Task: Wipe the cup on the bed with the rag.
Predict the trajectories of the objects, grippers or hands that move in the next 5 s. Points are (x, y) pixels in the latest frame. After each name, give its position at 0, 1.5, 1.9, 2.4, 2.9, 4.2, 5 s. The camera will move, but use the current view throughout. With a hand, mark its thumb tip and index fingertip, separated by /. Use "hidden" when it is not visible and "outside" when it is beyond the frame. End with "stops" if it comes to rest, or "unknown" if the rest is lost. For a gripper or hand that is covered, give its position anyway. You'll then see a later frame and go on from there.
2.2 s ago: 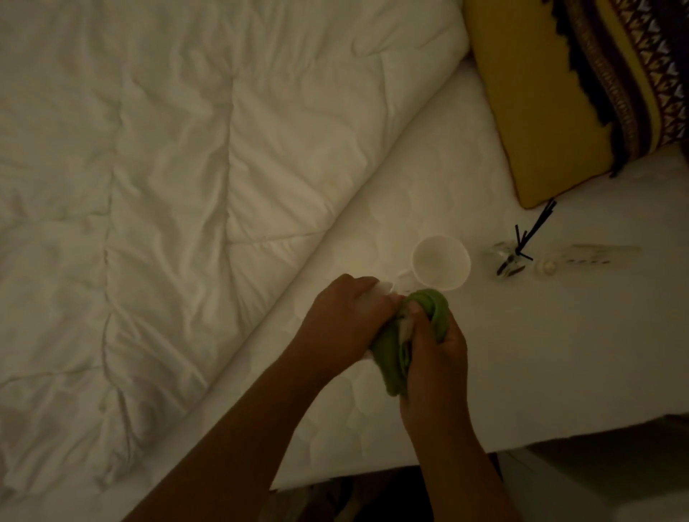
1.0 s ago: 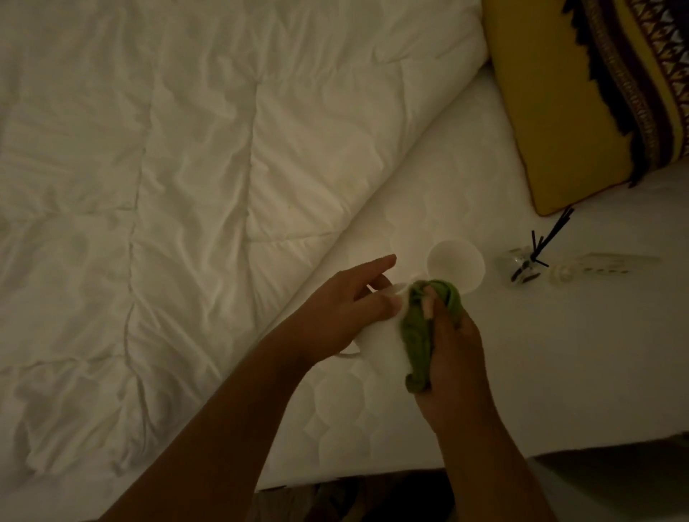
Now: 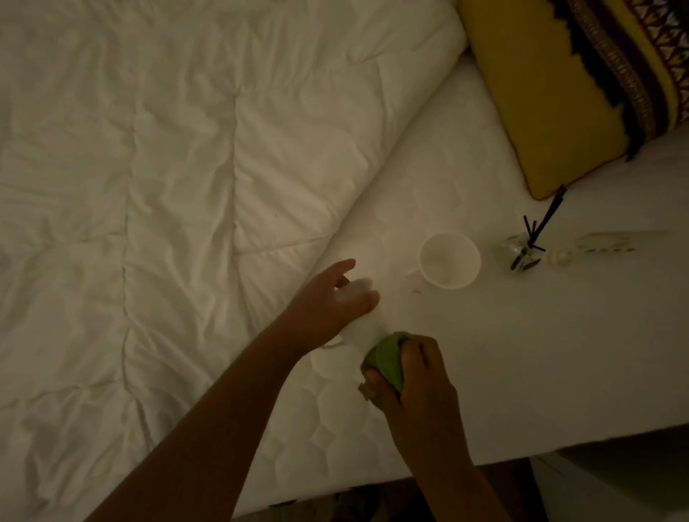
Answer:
green rag: (388, 361) (494, 387) (463, 357) (471, 349) (495, 366) (511, 389) (505, 383)
white cup with handle: (361, 317) (333, 286) stops
white cup with handle: (449, 262) (433, 269) (445, 329) (444, 375) (459, 374) (477, 399) (453, 290)
left hand: (381, 288)/(356, 256) (457, 268)/(414, 235) (445, 305)/(443, 324) (441, 337)/(439, 308) (462, 317)/(467, 290) (494, 342)/(489, 282) (491, 261)/(414, 223)
right hand: (365, 367)/(388, 352) (474, 383)/(495, 384) (447, 347)/(468, 314) (458, 303)/(432, 325) (489, 312)/(460, 318) (495, 336)/(466, 346) (474, 372)/(509, 380)

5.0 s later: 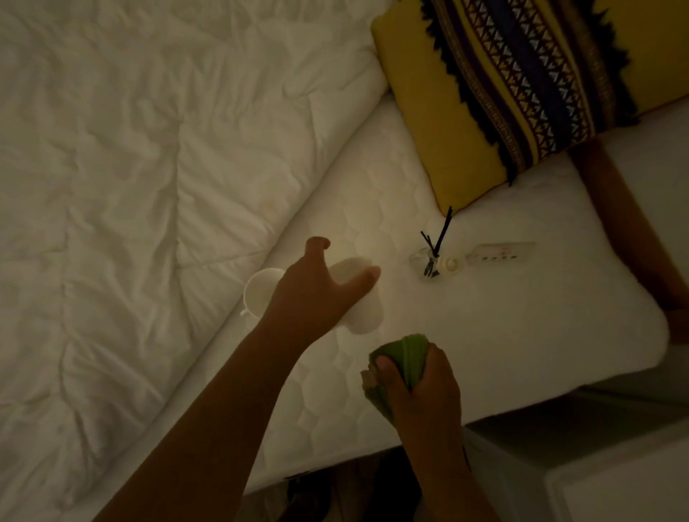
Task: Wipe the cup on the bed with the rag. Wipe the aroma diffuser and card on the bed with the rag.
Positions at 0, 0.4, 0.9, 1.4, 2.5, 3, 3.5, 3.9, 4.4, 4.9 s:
green rag: (399, 366) (444, 356) (485, 341) (519, 333) (451, 283) (436, 284) (443, 299) (472, 298) (503, 278) (470, 321)
white cup with handle: (357, 293) (342, 283) stops
reed aroma diffuser with white rose: (433, 263) (433, 263) (433, 263) (436, 259) (434, 294) (402, 280) (407, 272) (436, 293) (491, 276) (475, 256)
left hand: (378, 269)/(330, 239) (379, 303)/(348, 245) (425, 289)/(411, 254) (446, 261)/(451, 245) (443, 282)/(438, 272) (411, 261)/(405, 257) (421, 261)/(410, 266) (450, 280)/(443, 273) (489, 260)/(490, 246) (476, 246)/(475, 230)
right hand: (376, 359)/(403, 363) (425, 348)/(446, 356) (468, 331)/(485, 339) (506, 320)/(512, 326) (428, 261)/(416, 261) (428, 266)/(422, 260) (409, 301)/(442, 275) (461, 277)/(459, 270) (498, 259)/(470, 253) (469, 293)/(452, 292)

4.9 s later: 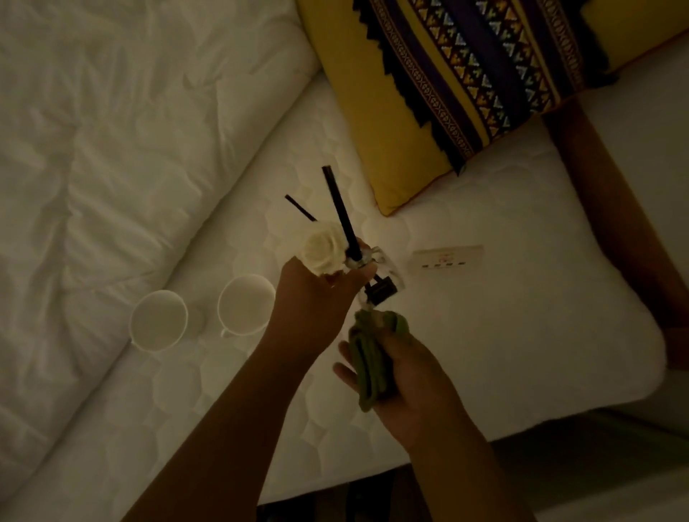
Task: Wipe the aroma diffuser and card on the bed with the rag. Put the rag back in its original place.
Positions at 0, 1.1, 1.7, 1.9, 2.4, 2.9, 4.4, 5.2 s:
green rag: (374, 355) (441, 339) (473, 326) (441, 313) (427, 303) (382, 341) (493, 391) (334, 487)
reed aroma diffuser with white rose: (371, 276) (331, 283) stops
no-smoking sign card: (446, 259) (446, 259) (437, 291) (407, 311) (371, 350) hidden (430, 266) (418, 308)
left hand: (370, 263)/(363, 244) (383, 322)/(381, 309) (424, 279)/(427, 284) (407, 294)/(431, 298) (334, 316)/(367, 334) (339, 329)/(379, 347) (406, 267)/(411, 259) (297, 397)/(359, 403)
right hand: (372, 320)/(357, 318) (426, 326)/(433, 316) (457, 319)/(475, 304) (422, 312)/(449, 289) (409, 297)/(430, 294) (349, 350)/(392, 319) (481, 377)/(492, 366) outside/(282, 446)

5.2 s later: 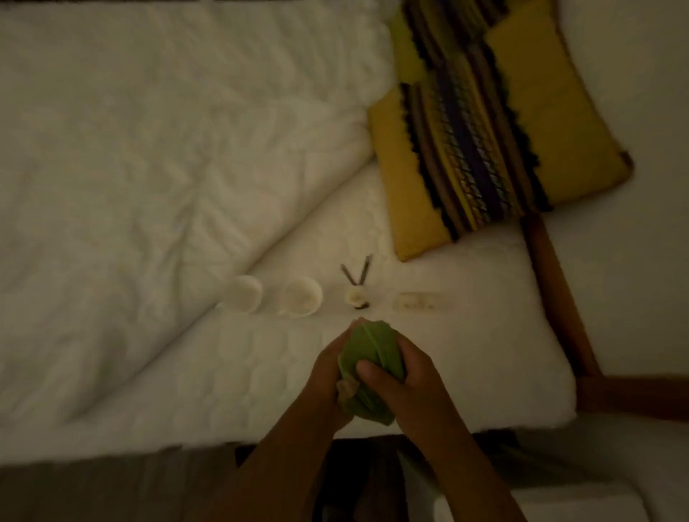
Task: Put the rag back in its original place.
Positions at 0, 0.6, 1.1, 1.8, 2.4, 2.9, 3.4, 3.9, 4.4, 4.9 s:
green rag: (371, 364) hidden hidden hidden hidden hidden hidden outside outside outside

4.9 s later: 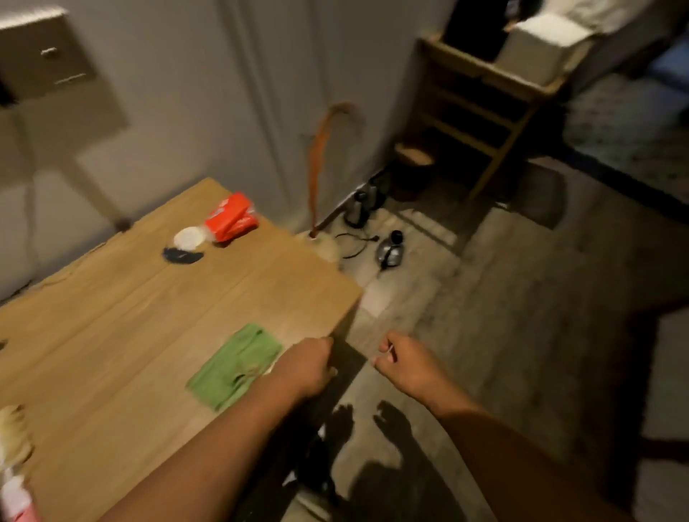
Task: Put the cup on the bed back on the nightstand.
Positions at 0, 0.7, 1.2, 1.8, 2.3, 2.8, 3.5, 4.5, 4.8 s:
left hand: (337, 365)/(328, 353) outside unknown
right hand: (371, 358)/(381, 353) outside unknown

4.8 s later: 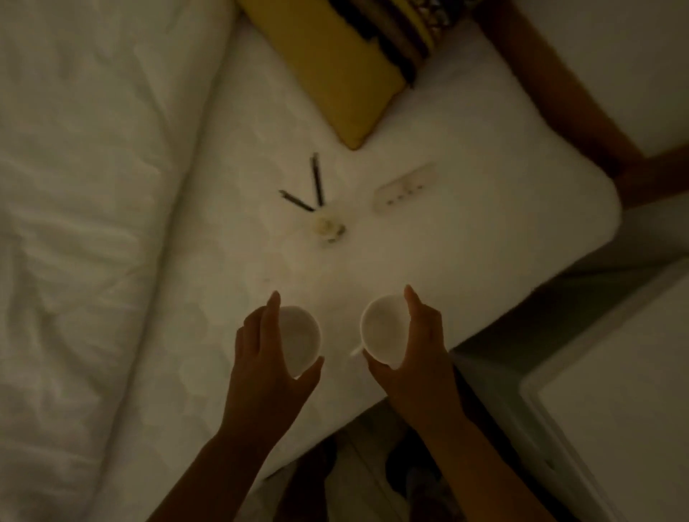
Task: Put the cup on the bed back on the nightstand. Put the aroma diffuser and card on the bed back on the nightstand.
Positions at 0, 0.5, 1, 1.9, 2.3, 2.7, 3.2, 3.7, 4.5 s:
white cup with handle: (294, 340) (645, 339) outside outside stops
white cup with handle: (388, 329) outside outside outside stops
reed aroma diffuser with white rose: (328, 224) (328, 224) (328, 224) (328, 224) (328, 224) (328, 224) (332, 225) (602, 309) outside
no-smoking sign card: (404, 188) (404, 188) (404, 188) (404, 188) (404, 188) (404, 188) (417, 210) outside outside
left hand: (328, 364)/(276, 291) (655, 376)/(672, 290) outside (644, 333)/(635, 284) (384, 305)/(391, 293) (325, 246)/(292, 219) (352, 229)/(342, 207) (607, 339)/(624, 311) outside
right hand: (356, 353)/(408, 284) (672, 369)/outside outside outside (482, 274)/(511, 246) (401, 198)/(416, 139) (418, 208)/(424, 200) outside outside

